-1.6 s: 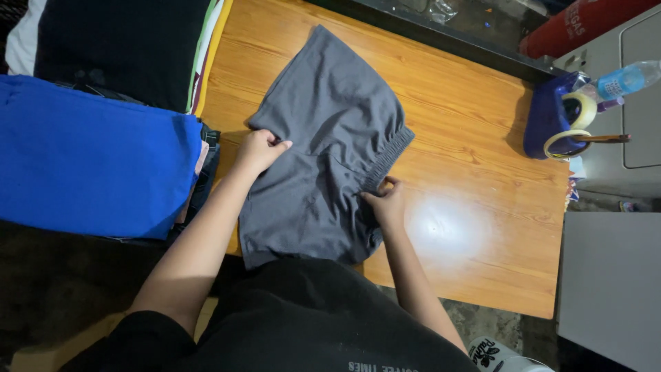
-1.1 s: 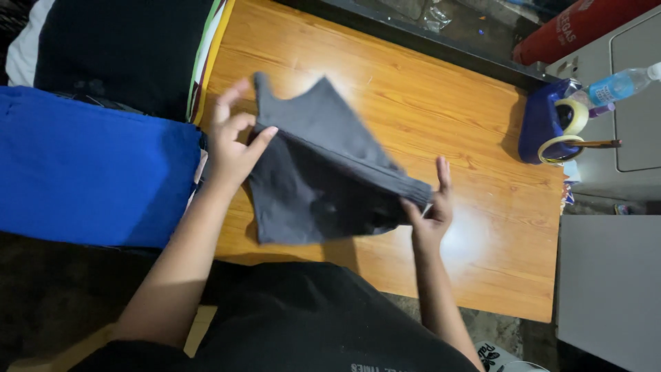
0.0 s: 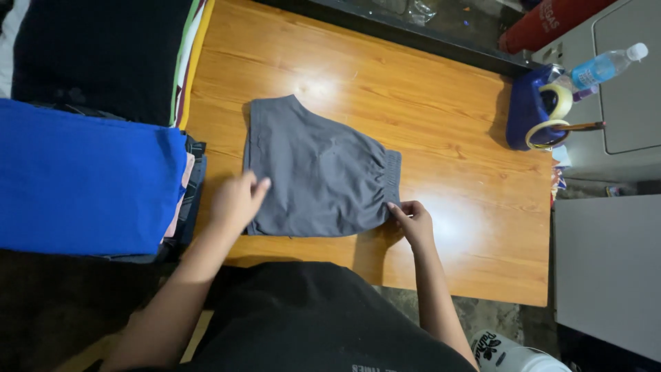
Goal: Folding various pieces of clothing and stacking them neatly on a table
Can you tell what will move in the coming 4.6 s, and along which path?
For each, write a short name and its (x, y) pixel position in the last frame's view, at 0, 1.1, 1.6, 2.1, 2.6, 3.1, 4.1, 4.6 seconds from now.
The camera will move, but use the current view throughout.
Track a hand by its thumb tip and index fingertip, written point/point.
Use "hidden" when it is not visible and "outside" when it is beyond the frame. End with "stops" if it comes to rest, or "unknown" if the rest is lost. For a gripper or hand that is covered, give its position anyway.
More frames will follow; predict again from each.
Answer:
gray elastic-waist shorts: (318, 174) (317, 175) (314, 173) (323, 185) (320, 164) (316, 150) (326, 157) (362, 150)
left hand: (270, 179)/(255, 180) (251, 234)/(255, 221) (245, 226)/(251, 219) (254, 182)/(266, 172) (234, 143)/(237, 126) (246, 198)/(249, 186) (298, 151)/(286, 118) (344, 219)/(328, 208)
right hand: (389, 204)/(399, 205) (384, 206)/(399, 208) (374, 231)/(377, 211) (401, 200)/(400, 182) (440, 163)/(447, 141) (392, 192)/(390, 188) (361, 168)/(374, 141) (324, 142)/(334, 113)

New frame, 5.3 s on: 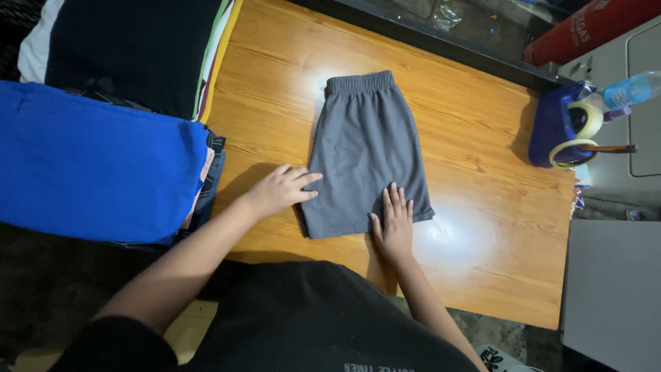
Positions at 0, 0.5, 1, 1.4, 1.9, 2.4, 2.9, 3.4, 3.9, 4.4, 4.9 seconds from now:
gray elastic-waist shorts: (367, 157) (372, 154) (372, 152) (373, 151) (372, 154) (363, 161) (356, 154) (354, 155) (357, 156) (345, 174) (146, 172)
left hand: (300, 194)/(311, 192) (344, 186)/(348, 182) (347, 190)/(345, 185) (343, 202)/(349, 190) (339, 219)/(345, 216) (324, 232)/(331, 223) (319, 197)/(308, 187) (314, 199)/(305, 188) (321, 211)/(329, 194) (315, 212)/(311, 199) (48, 239)/(41, 205)
right hand: (373, 214)/(385, 189) (373, 216)/(384, 193) (342, 210)/(359, 198) (357, 214)/(365, 209) (414, 217)/(428, 200) (398, 234)/(402, 212) (403, 197)/(408, 180) (396, 192)/(411, 183) (401, 211)/(395, 187) (409, 163)/(413, 156) (261, 27)/(271, 13)

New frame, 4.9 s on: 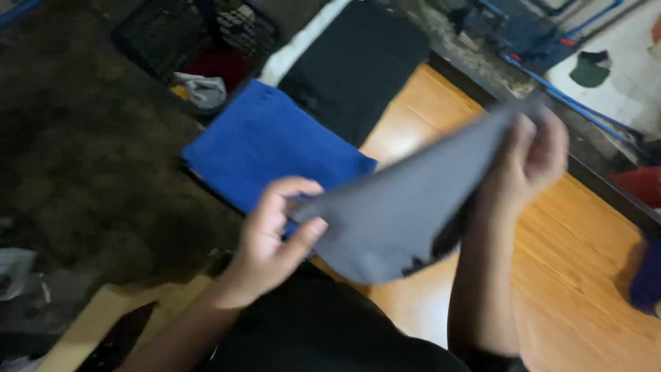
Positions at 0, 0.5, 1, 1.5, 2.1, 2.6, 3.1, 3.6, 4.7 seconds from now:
gray elastic-waist shorts: (408, 202) (274, 162) (279, 145) stops
left hand: (321, 225)/(317, 195) (201, 166)/(198, 152) (212, 145)/(208, 137) (220, 133)/(220, 117) (259, 120)/(252, 81) (292, 127)/(291, 95) (267, 98)/(253, 84) (277, 172)/(281, 132) (240, 120)/(246, 85)
right hand: (529, 124)/(537, 116) (268, 74)/(275, 66) (344, 176)/(368, 167) (329, 206)/(338, 211) (300, 180)/(327, 159) (298, 168)/(340, 143) (338, 177)/(359, 153) (313, 190)/(334, 161) (314, 158)/(334, 138)

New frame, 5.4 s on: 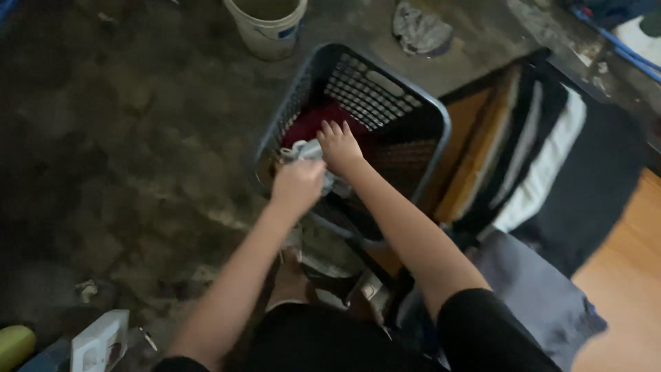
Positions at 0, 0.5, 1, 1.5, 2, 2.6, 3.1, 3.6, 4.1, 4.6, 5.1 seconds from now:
maroon buttoned shorts: (313, 124) (334, 130) (326, 144) (438, 159) (497, 275) outside (620, 333) (576, 306) outside (586, 324) (632, 318)
left hand: (320, 173)/(314, 176) (322, 173)/(322, 172) (327, 170)/(305, 129) (312, 180)/(299, 140) (480, 238)/(448, 215) outside/(617, 326) (612, 305)/(626, 274) (552, 259)/(567, 236) outside (566, 252)/(551, 235) (626, 240)/(640, 230)
right hand: (322, 155)/(319, 131) (318, 131)/(309, 113) (319, 159)/(326, 152) (560, 230)/(557, 216) (622, 318)/(592, 286) outside outside (651, 328)/outside outside (654, 333)/(660, 329) outside

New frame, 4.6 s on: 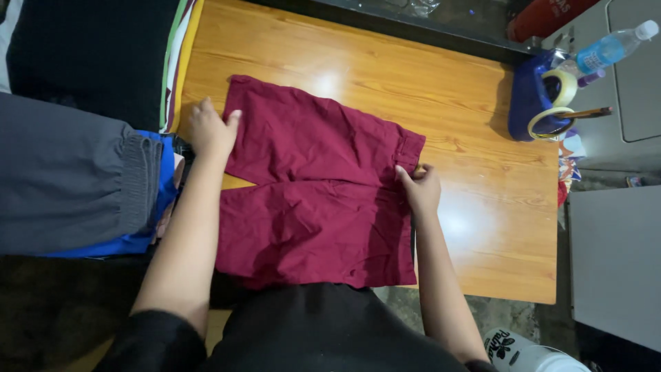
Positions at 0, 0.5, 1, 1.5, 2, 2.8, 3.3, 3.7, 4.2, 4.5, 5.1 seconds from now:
maroon buttoned shorts: (320, 186) (335, 155) (327, 161) (333, 166) (334, 172) (329, 172) (332, 161) (331, 155) stops
left hand: (240, 115)/(216, 104) (245, 71)/(221, 49) (241, 177)/(236, 174) (234, 199)/(218, 189) (236, 114)/(230, 110) (241, 91)/(227, 80) (280, 77)/(264, 62) (347, 122)/(352, 97) (376, 117)/(379, 105) (317, 83)/(318, 55) (277, 103)/(272, 76)
right hand: (397, 169)/(420, 166) (422, 131)/(438, 125) (392, 202)/(416, 183) (427, 218)/(431, 220) (404, 176)/(420, 166) (412, 136)/(423, 124) (415, 113)/(431, 102) (362, 132)/(381, 108) (370, 129)/(393, 109) stops

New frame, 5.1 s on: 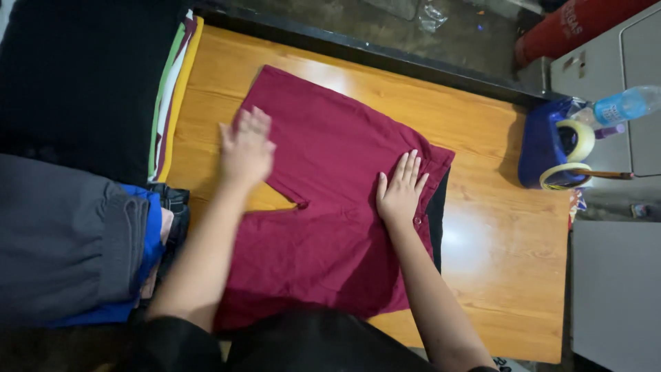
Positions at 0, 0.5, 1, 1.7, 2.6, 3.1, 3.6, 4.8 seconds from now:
maroon buttoned shorts: (336, 205) (334, 203) (330, 170) (332, 179) (331, 183) (332, 185) (334, 185) (356, 176)
left hand: (280, 147)/(276, 119) (314, 243)/(321, 214) (344, 220)/(349, 193) (361, 270)/(364, 239) (218, 197)/(205, 188) (323, 238)/(326, 214) (259, 269)/(234, 234) (276, 119)/(261, 119)
right hand: (382, 173)/(405, 153) (366, 231)/(380, 204) (349, 222)/(350, 197) (384, 258)/(402, 228) (396, 270)/(416, 240) (367, 251)/(372, 224) (412, 285)/(410, 257) (471, 210)/(440, 203)

